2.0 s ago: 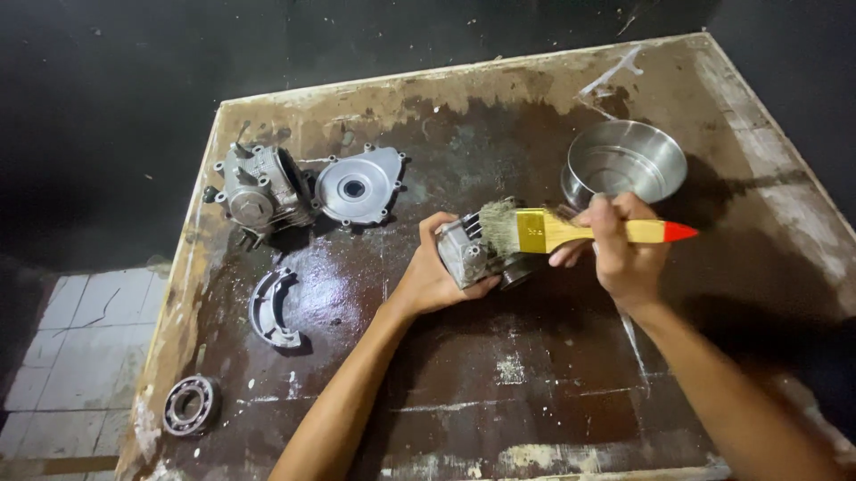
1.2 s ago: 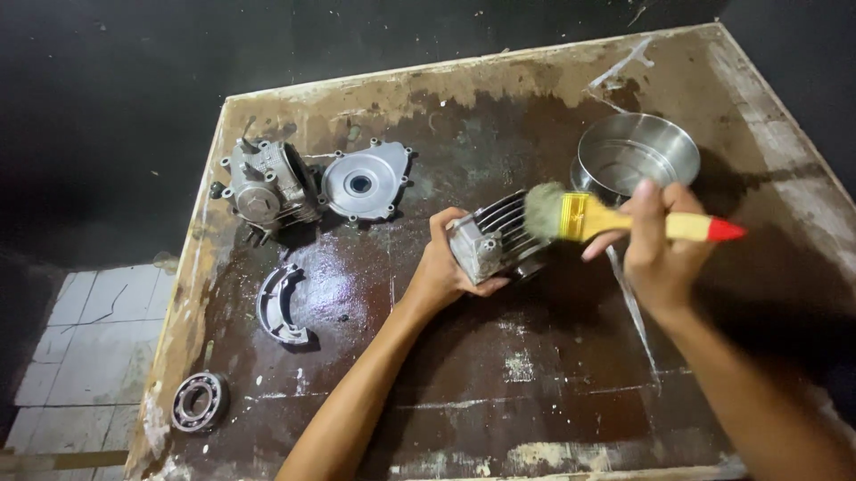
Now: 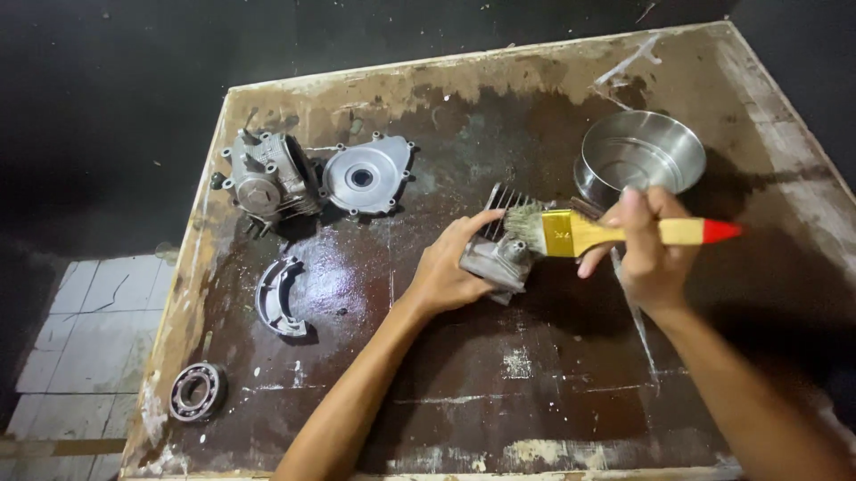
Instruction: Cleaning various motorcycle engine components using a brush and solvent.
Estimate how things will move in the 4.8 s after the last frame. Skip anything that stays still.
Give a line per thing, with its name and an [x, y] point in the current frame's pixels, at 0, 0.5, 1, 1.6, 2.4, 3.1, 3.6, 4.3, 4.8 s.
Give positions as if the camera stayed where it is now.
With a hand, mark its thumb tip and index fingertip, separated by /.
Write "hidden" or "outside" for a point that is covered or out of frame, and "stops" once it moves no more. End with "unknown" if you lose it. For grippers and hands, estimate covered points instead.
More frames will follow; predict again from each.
yellow paintbrush with red tip: [613, 232] [616, 222] [612, 250] [602, 252] [566, 263] [579, 264] [660, 218] [618, 215] [602, 219]
finned engine cylinder block: [504, 243] [509, 227] [502, 220] [504, 222] [507, 221] [507, 225] [481, 231] [494, 240] [489, 241]
left hand: [505, 280]/[496, 213] [516, 269]/[491, 199] [518, 270]/[488, 195] [526, 279]/[479, 189] [516, 263]/[480, 180] [515, 264]/[481, 179] [494, 245]/[465, 185] [461, 210]/[475, 208] [441, 211]/[453, 214]
right hand: [640, 196]/[632, 223] [637, 196]/[632, 222] [609, 238]/[613, 260] [604, 233]/[607, 258] [571, 248]/[579, 270] [590, 238]/[592, 258] [693, 186]/[678, 210] [642, 178]/[630, 208] [622, 186]/[612, 214]

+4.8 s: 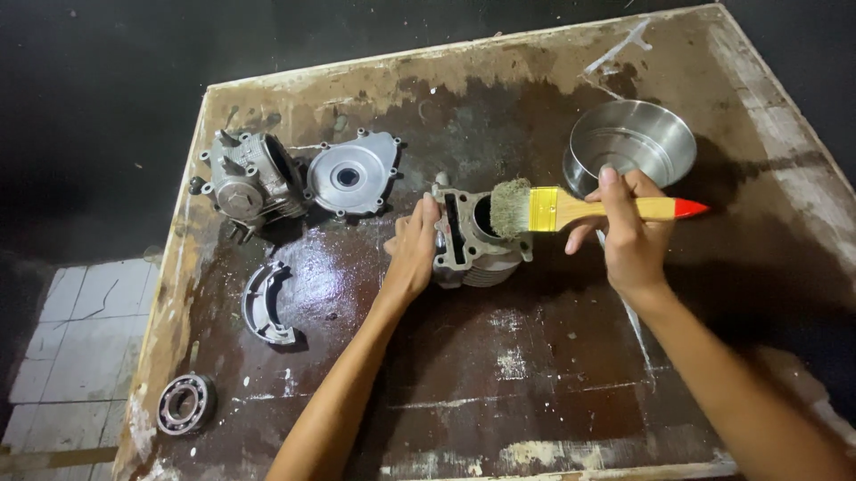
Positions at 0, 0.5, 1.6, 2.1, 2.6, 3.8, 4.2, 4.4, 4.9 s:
yellow paintbrush with red tip: [591, 210] [781, 127] [512, 220] [482, 240] [492, 257] [475, 280] [487, 293] [493, 190] [523, 187]
finned engine cylinder block: [479, 235] [492, 249] [483, 255] [483, 248] [482, 254] [486, 251] [480, 254] stops
left hand: [428, 206]/[442, 208] [443, 220]/[452, 231] [427, 219]/[442, 201] [430, 226]/[442, 199] [427, 226]/[442, 205] stops
right hand: [611, 175]/[602, 204] [833, 83]/[804, 114] [505, 197]/[511, 222] [474, 226]/[484, 246] [477, 241]/[486, 261] [460, 289]/[477, 286] [469, 288]/[488, 303] [482, 161]/[493, 197] [520, 163]/[524, 190]

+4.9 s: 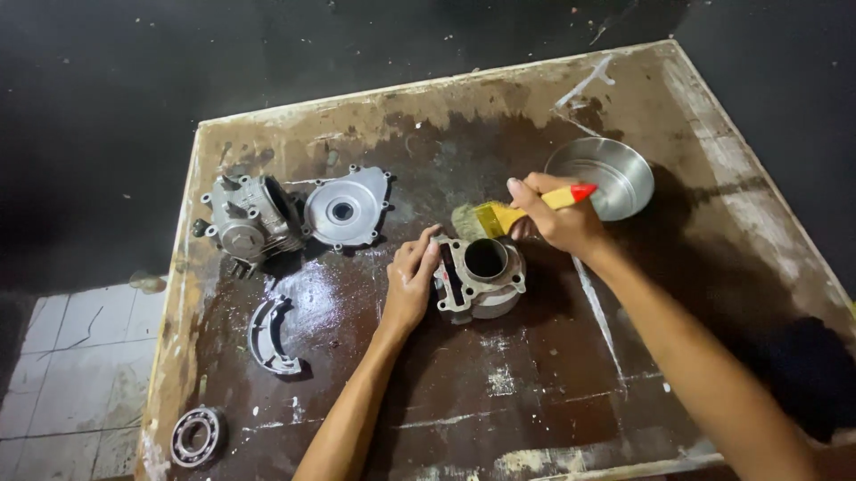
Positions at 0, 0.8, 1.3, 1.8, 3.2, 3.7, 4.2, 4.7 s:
yellow paintbrush with red tip: [519, 210] [494, 313] [469, 275] [505, 335] [516, 334] [642, 171] [604, 210] [566, 223]
left hand: [433, 247]/[436, 228] [423, 244]/[436, 231] [424, 243]/[432, 233] [427, 241]/[437, 232] [434, 256]/[434, 237] stops
right hand: [516, 188]/[520, 213] [485, 306]/[507, 321] [460, 274]/[470, 281] [492, 329]/[510, 342] [499, 332]/[521, 344] [636, 144]/[644, 166] [617, 173]/[603, 201] [569, 195]/[565, 227]

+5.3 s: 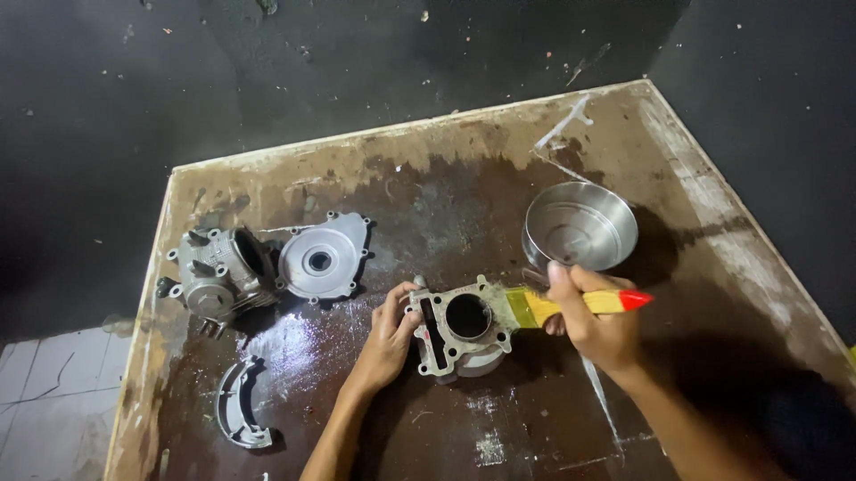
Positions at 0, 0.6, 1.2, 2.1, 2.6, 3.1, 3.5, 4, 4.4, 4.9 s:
yellow paintbrush with red tip: [562, 305] [520, 265] [469, 315] [479, 405] [525, 392] [568, 400] [558, 412] [581, 341] [554, 380] [598, 324]
left hand: [417, 315]/[415, 290] [420, 310]/[420, 285] [426, 313]/[424, 281] [415, 306]/[423, 283] [414, 301]/[422, 281] [422, 314]/[422, 286] [438, 330]/[417, 298] stops
right hand: [546, 278]/[550, 309] [512, 235]/[516, 258] [449, 296]/[475, 316] [462, 401]/[485, 411] [509, 398]/[512, 406] [559, 389]/[565, 410] [542, 391]/[556, 406] [585, 328]/[591, 355] [555, 379]/[555, 395] [617, 298]/[604, 319]

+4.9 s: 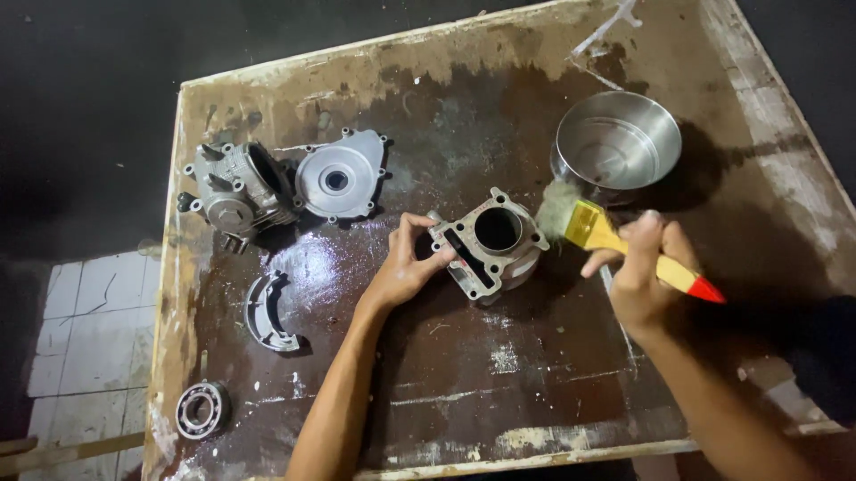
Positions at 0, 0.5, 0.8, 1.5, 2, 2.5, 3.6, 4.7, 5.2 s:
yellow paintbrush with red tip: [623, 246] [620, 259] [620, 273] [602, 284] [580, 319] [549, 331] [571, 212] outside outside
finned engine cylinder block: [490, 246] [486, 246] [488, 245] [486, 248] [489, 250] [493, 252] [490, 248] [736, 240] [793, 231]
left hand: [453, 254]/[430, 224] [452, 254]/[431, 223] [454, 255]/[432, 223] [447, 244]/[432, 217] [449, 247]/[435, 221] [451, 247]/[437, 220] [482, 329]/[453, 223] [714, 297]/[668, 203] [768, 279]/[749, 185]
right hand: [648, 218]/[631, 241] [644, 219]/[626, 248] [649, 235]/[627, 262] [620, 265]/[602, 280] [576, 325]/[585, 325] [555, 340]/[563, 337] [546, 199]/[572, 205] [788, 185]/[831, 249] [846, 189]/outside

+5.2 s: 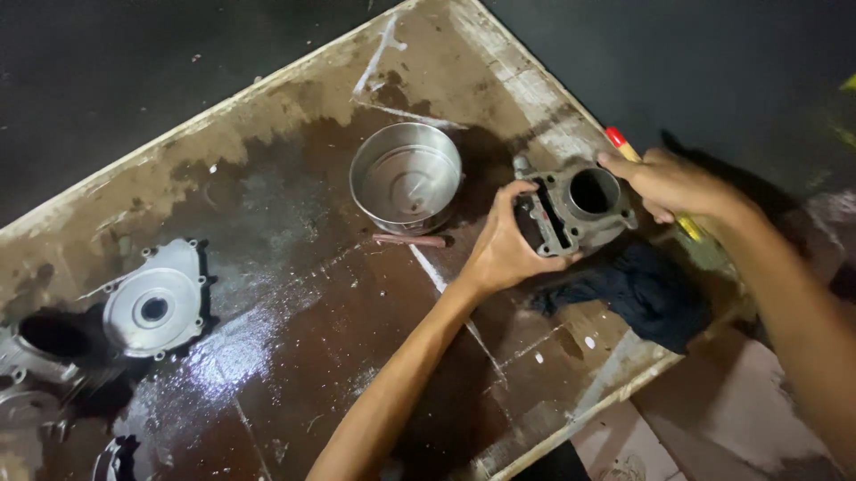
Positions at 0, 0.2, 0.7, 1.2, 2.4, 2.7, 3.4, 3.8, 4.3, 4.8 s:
yellow paintbrush with red tip: [658, 190] [669, 182] [494, 190] [185, 260] [433, 134] [428, 130] [395, 275] [403, 266] [397, 312] [380, 330]
silver teardrop-shaped engine cover: [156, 301] [156, 301] [156, 301] [152, 283] [330, 307] [338, 311] [346, 312] [351, 320] stops
left hand: [573, 259]/[529, 182] [570, 260]/[535, 179] [305, 297]/[281, 266] [154, 303]/[139, 321] [296, 377]/[304, 362] [303, 385]/[313, 363] [356, 353]/[326, 313] [351, 344]/[314, 307] [354, 344]/[311, 307] [359, 347]/[300, 304]
right hand: [604, 159]/[657, 200] [607, 158]/[656, 195] [455, 193]/[462, 211] [133, 271]/[190, 269] [421, 118]/[432, 132] [422, 117]/[428, 126] [382, 253]/[399, 266] [388, 261]/[400, 273] [385, 291]/[396, 303] [373, 309]/[387, 321]

